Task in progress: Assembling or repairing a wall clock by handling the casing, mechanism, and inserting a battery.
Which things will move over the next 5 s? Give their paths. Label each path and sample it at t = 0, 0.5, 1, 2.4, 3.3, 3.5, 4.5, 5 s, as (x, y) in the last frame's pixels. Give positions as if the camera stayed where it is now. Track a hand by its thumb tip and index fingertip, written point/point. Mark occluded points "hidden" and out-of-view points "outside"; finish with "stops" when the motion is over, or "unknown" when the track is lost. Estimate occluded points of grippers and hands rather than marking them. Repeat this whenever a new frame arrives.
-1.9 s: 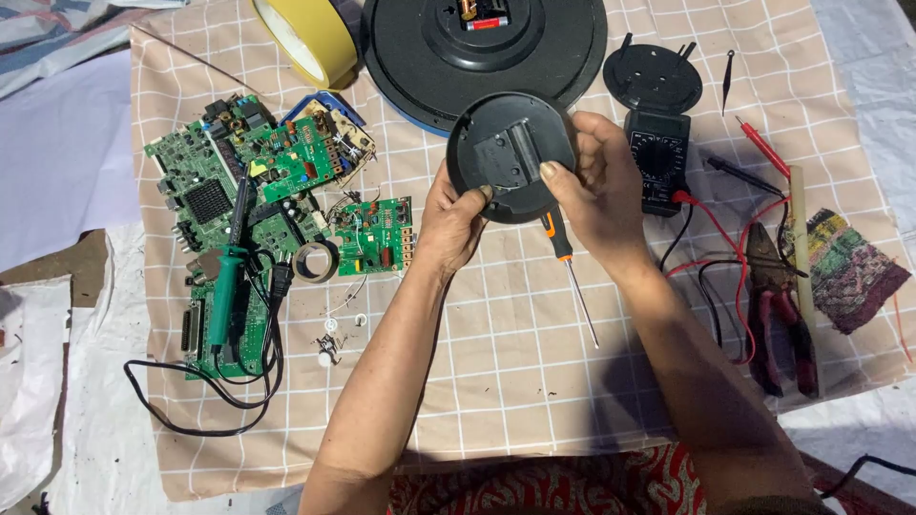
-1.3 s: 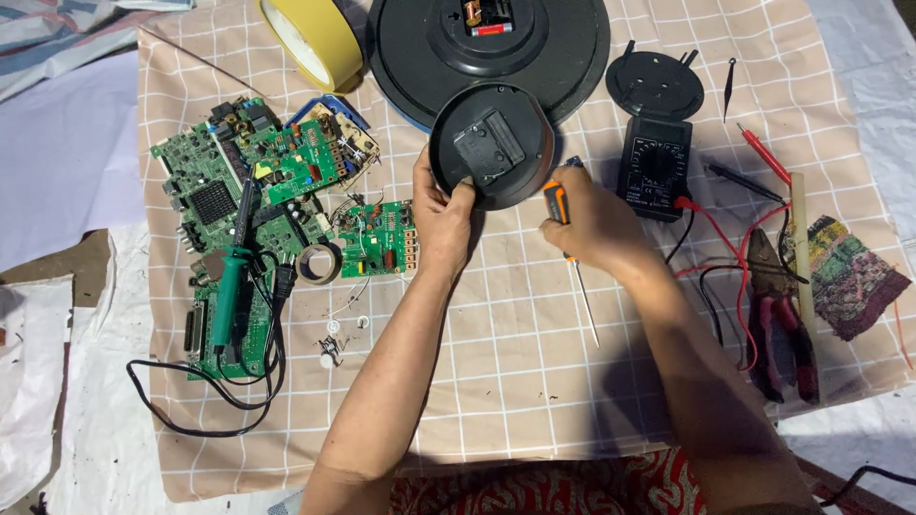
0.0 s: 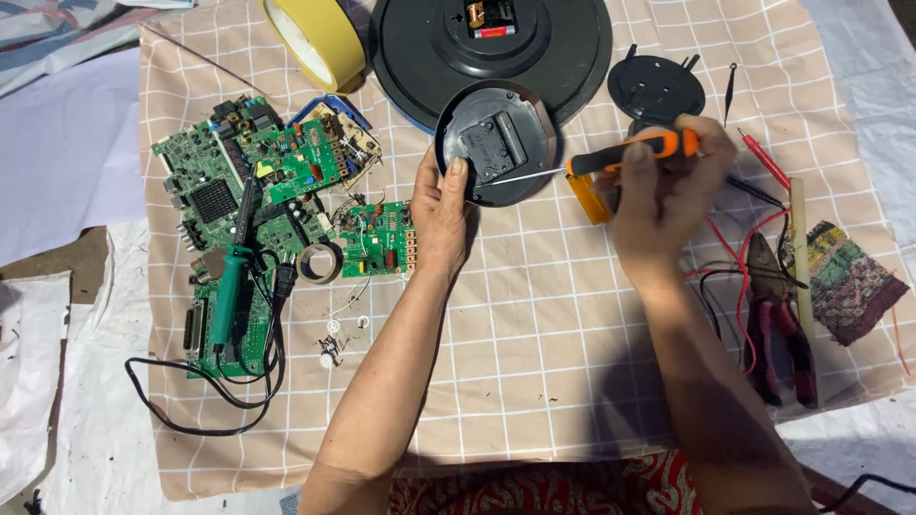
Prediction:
small round black clock: (495, 143) (496, 142) (500, 142) (495, 144) (510, 158) (514, 162) (531, 150) (499, 155)
orange and black screwdriver: (587, 163) (590, 162) (598, 165) (674, 161) (569, 235) stops
left hand: (455, 159)/(441, 135) (457, 160)/(442, 136) (467, 164)/(448, 134) (457, 162)/(450, 139) (472, 173)/(453, 138) (475, 175)/(453, 136) (489, 175)/(453, 144) (459, 168)/(441, 142)
right hand: (633, 156)/(677, 132) (659, 134)/(689, 117) (649, 148)/(685, 122) (750, 111)/(752, 105) (531, 182)/(547, 156) (543, 184)/(555, 173) (549, 175)/(554, 178) (541, 200)/(544, 165)

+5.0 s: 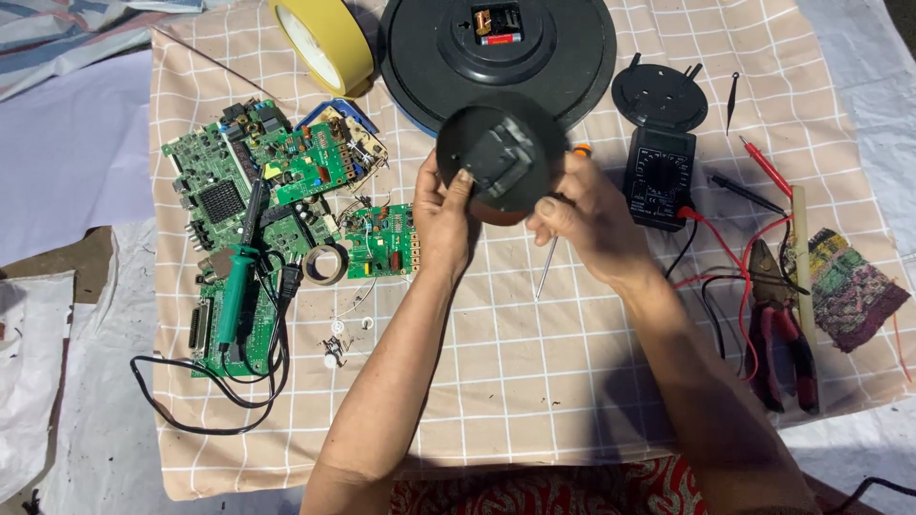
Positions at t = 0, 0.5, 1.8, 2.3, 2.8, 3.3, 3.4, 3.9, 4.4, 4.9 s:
small round black clock: (501, 157) (434, 162) (479, 197) (528, 181) (530, 183) (536, 185) (536, 185) (536, 188) (518, 180) (505, 173)
left hand: (461, 171)/(444, 145) (465, 180)/(489, 168) (455, 184)/(525, 197) (484, 176)/(470, 148) (490, 184)/(472, 153) (494, 184)/(479, 155) (495, 184)/(480, 155) (491, 182)/(479, 154) (469, 169)/(460, 153) (452, 162)/(448, 152)
right hand: (542, 202)/(546, 168) (557, 178)/(553, 176) (551, 185)/(550, 183) (633, 142)/(588, 142) (563, 175)/(573, 151) (569, 167)/(578, 150) (567, 169)/(577, 156) (565, 168)/(574, 158) (587, 158)/(586, 148) (667, 132)/(661, 135)

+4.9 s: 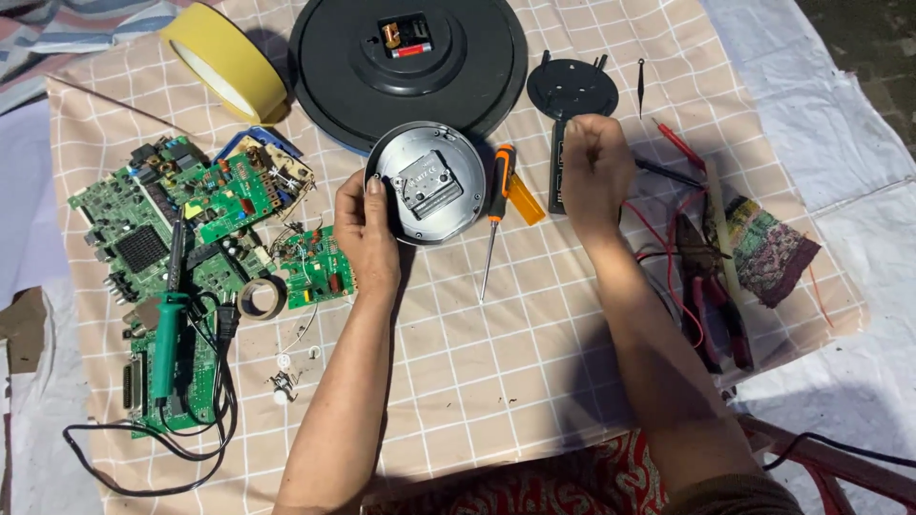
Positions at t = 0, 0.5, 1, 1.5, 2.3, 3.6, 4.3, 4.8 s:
small round black clock: (426, 183) (431, 186) (436, 188) (441, 188) (441, 189) (443, 195) (432, 191) (422, 184)
round black back cover with legs: (572, 89) (572, 89) (562, 86) (556, 80) (552, 60) (577, 172) (546, 251) (479, 325)
left hand: (371, 179)/(367, 170) (379, 182)/(373, 174) (380, 183)/(375, 175) (392, 181)/(383, 175) (390, 185)/(383, 173) (390, 187)/(393, 177) (380, 189)/(377, 172) (369, 189)/(365, 173)
right hand: (575, 125)/(571, 128) (537, 132)/(546, 128) (554, 95)/(558, 78) (534, 94)/(545, 80) (582, 91)/(581, 81) (607, 151)/(597, 140) (545, 200)/(535, 185) (489, 264)/(485, 242)

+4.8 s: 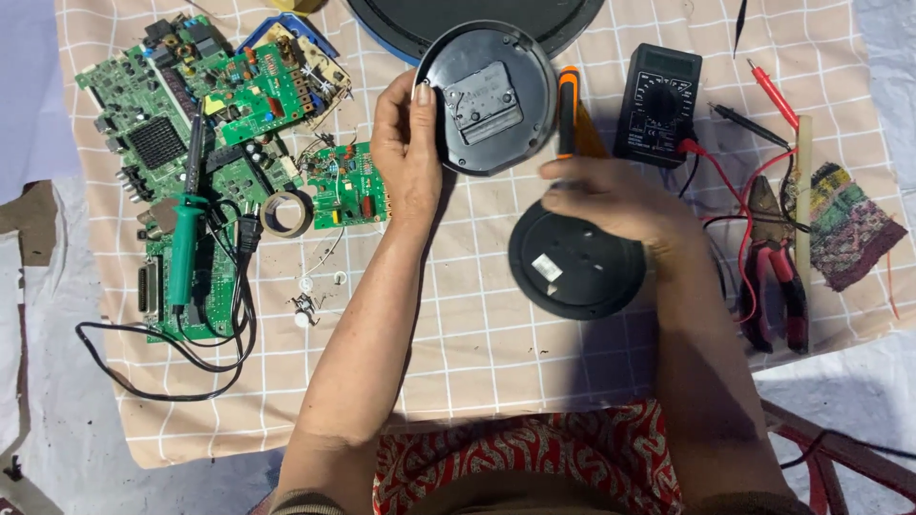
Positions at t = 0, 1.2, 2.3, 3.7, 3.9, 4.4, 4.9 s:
small round black clock: (484, 97) (485, 109) (491, 106) (471, 77) (473, 78) stops
round black back cover with legs: (575, 256) (575, 256) (575, 256) (575, 256) (575, 256) (587, 205) (642, 33)
left hand: (423, 95)/(419, 75) (457, 102)/(431, 75) (463, 105)/(435, 75) (432, 93)/(399, 67) (435, 93)/(401, 67) stops
right hand: (546, 202)/(539, 178) (492, 106)/(475, 83) (495, 121)/(485, 119) (570, 107)/(564, 117) (537, 238)/(538, 200) (620, 174)/(614, 143) (679, 59)/(736, 17)

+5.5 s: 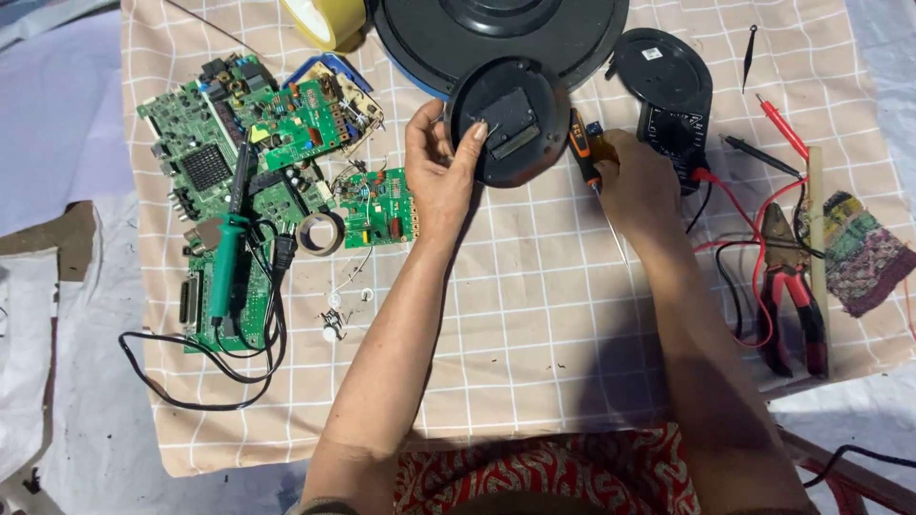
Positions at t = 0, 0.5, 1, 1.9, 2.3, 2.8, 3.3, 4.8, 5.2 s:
orange lighter: (600, 147) (605, 149) (600, 148) (593, 157) (597, 147) (619, 132) (560, 140) (535, 155) (546, 143)
left hand: (481, 129)/(439, 109) (486, 129)/(444, 107) (487, 127)/(444, 106) (486, 130)/(444, 109) (490, 130)/(447, 109) (487, 126)/(443, 103) (482, 130)/(444, 105) (504, 133)/(452, 104) (491, 127)/(446, 104)
right hand: (603, 158)/(606, 135) (606, 164)/(603, 138) (595, 164)/(605, 137) (590, 184)/(607, 148) (593, 171)/(613, 141) (605, 153)/(616, 135) (599, 75)/(551, 140) (535, 107)/(539, 177) (555, 100)/(545, 165)

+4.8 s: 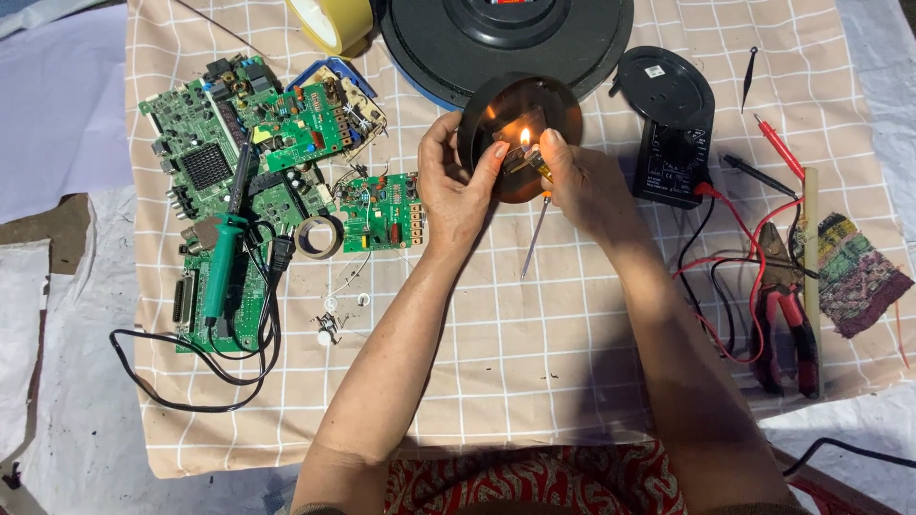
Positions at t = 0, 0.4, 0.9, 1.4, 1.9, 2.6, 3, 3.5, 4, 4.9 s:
orange lighter: (542, 170) (553, 158) (542, 170) (541, 168) (554, 163) (550, 173) (543, 168) (574, 143) (559, 158) (550, 163)
right hand: (543, 122)/(544, 190) (563, 115)/(550, 178) (545, 135)/(543, 192) (544, 125)/(544, 191) (551, 121)/(550, 180) (543, 127)/(540, 184) (548, 125)/(537, 179) (532, 144)/(552, 135) (527, 157)/(533, 133) (526, 162)/(534, 146)

